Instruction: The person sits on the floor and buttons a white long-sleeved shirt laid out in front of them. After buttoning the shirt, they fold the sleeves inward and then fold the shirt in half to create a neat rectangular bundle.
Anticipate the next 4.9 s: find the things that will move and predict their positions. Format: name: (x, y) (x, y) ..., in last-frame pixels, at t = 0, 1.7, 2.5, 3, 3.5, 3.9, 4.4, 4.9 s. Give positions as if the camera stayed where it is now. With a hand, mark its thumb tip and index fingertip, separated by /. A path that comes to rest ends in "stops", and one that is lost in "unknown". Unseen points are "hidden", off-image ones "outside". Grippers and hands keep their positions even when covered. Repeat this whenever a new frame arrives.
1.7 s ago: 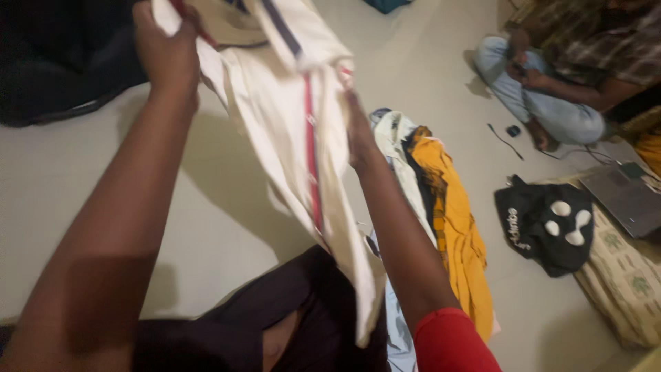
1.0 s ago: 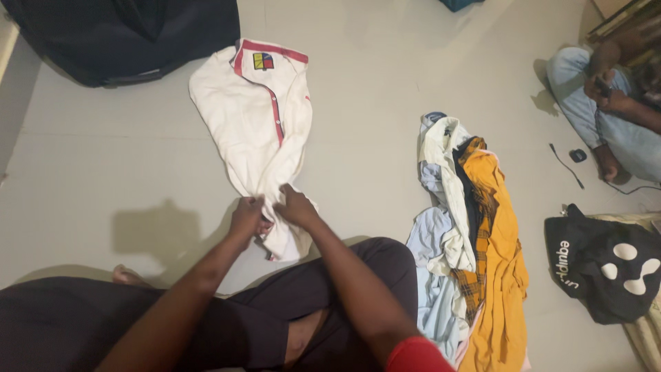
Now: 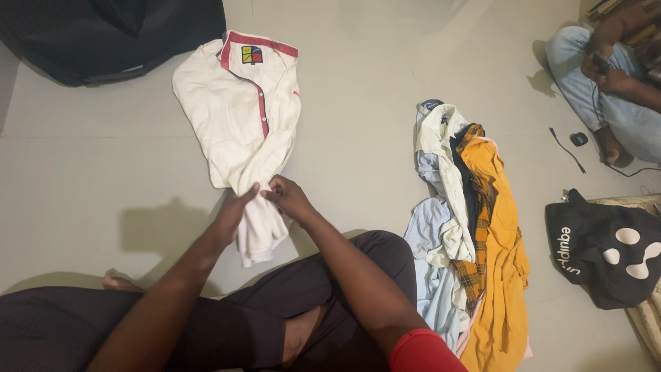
white long-sleeved shirt with red trim: (251, 137) (251, 141) (255, 150) (262, 154) (262, 150) (260, 150) (257, 153) (266, 154)
left hand: (250, 184)/(255, 179) (235, 180)/(234, 187) (219, 176)/(214, 166) (163, 172)/(140, 159) (219, 169)/(205, 167) (214, 161)/(211, 153) (229, 188)/(232, 179) (228, 187)/(232, 178)
right hand: (268, 190)/(272, 191) (286, 180)/(285, 171) (324, 160)/(330, 144) (357, 148)/(368, 141) (342, 146)/(350, 136) (326, 155)/(348, 154) (293, 168)/(295, 175) (308, 176)/(308, 179)

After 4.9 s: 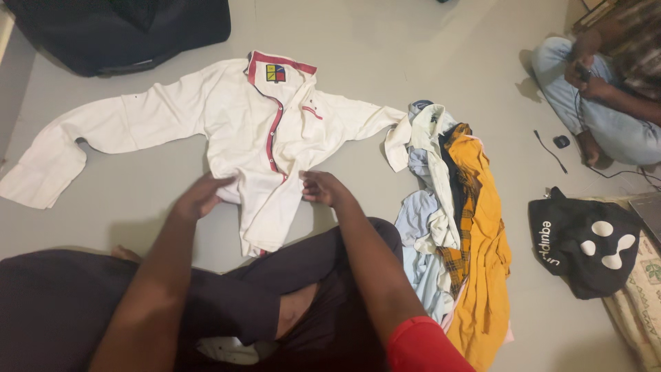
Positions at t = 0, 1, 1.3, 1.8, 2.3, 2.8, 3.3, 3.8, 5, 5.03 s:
left hand: (232, 176)/(235, 169) (190, 158)/(191, 156) (192, 184)/(170, 164) (281, 185)/(277, 164) (309, 126)/(307, 121) (344, 110)/(336, 91) (291, 141)/(285, 120) (249, 147)/(236, 125) (236, 190)/(214, 164) (234, 185)/(211, 162)
right hand: (306, 172)/(306, 175) (325, 157)/(320, 159) (331, 178)/(348, 175) (295, 201)/(306, 175) (284, 215)/(287, 202) (283, 204)/(286, 189) (323, 181)/(335, 187) (318, 175)/(331, 170) (315, 201)/(323, 165) (316, 201)/(324, 165)

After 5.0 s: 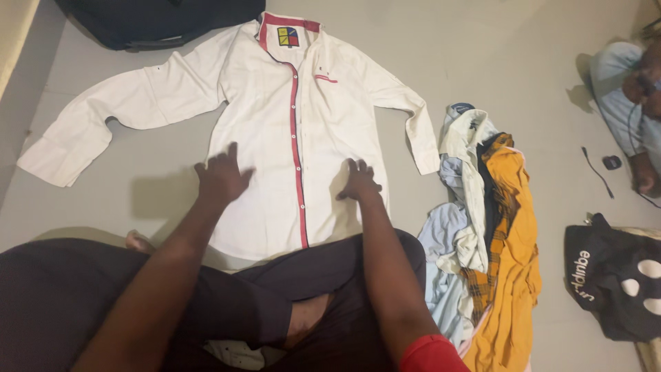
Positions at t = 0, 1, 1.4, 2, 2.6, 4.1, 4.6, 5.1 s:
left hand: (252, 174)/(231, 148) (278, 180)/(267, 155) (278, 223)/(268, 176) (293, 223)/(286, 211) (290, 223)/(291, 217) (288, 215)/(288, 215) (286, 215)/(288, 213) (295, 215)/(294, 213)
right hand: (336, 200)/(349, 161) (332, 191)/(342, 187) (324, 218)/(331, 213) (320, 218)/(328, 212) (316, 208)/(321, 205) (298, 220)/(306, 211) (308, 211)/(312, 209) (302, 212)/(302, 212)

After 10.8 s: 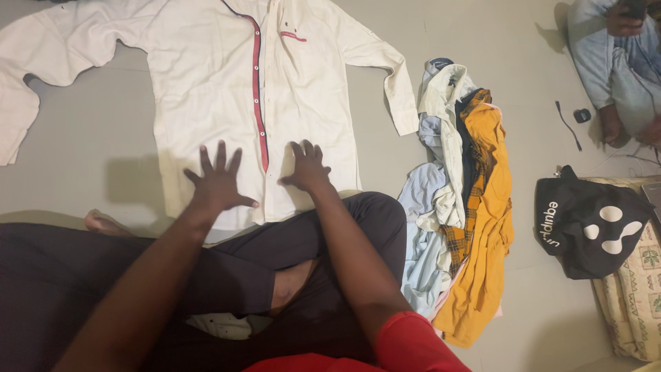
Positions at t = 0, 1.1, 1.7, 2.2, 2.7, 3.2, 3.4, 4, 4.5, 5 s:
left hand: (258, 205)/(239, 148) (272, 188)/(242, 135) (256, 164)/(251, 150) (256, 162)/(255, 157) (258, 163)/(257, 159) (260, 156)/(256, 154) (259, 155)/(255, 153) (255, 153)/(252, 153) (254, 154)/(252, 152) (257, 158)/(257, 154)
right hand: (280, 184)/(292, 146) (288, 161)/(301, 136) (271, 155)/(275, 145) (258, 159)/(267, 151) (271, 160)/(272, 152) (268, 156)/(266, 159) (266, 156)/(266, 160) (277, 160)/(268, 155) (267, 161)/(263, 157) (270, 154)/(272, 148)

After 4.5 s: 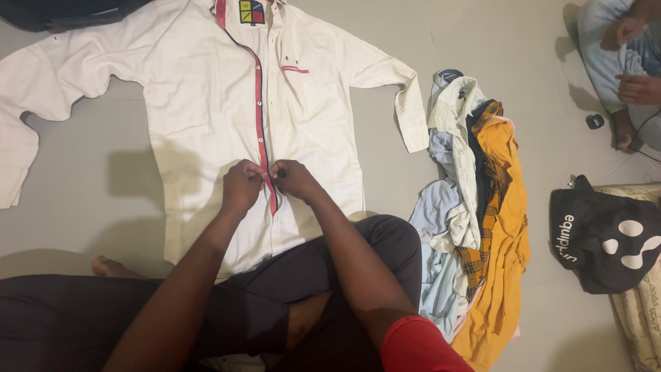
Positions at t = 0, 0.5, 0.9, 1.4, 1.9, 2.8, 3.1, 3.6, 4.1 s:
right hand: (277, 182)/(273, 178) (280, 174)/(282, 168) (278, 176)/(280, 170) (277, 175)/(280, 170) (276, 174)/(280, 171) (273, 180)/(278, 171) (273, 179)/(275, 173) (273, 183)/(279, 177) (274, 191)/(281, 187)

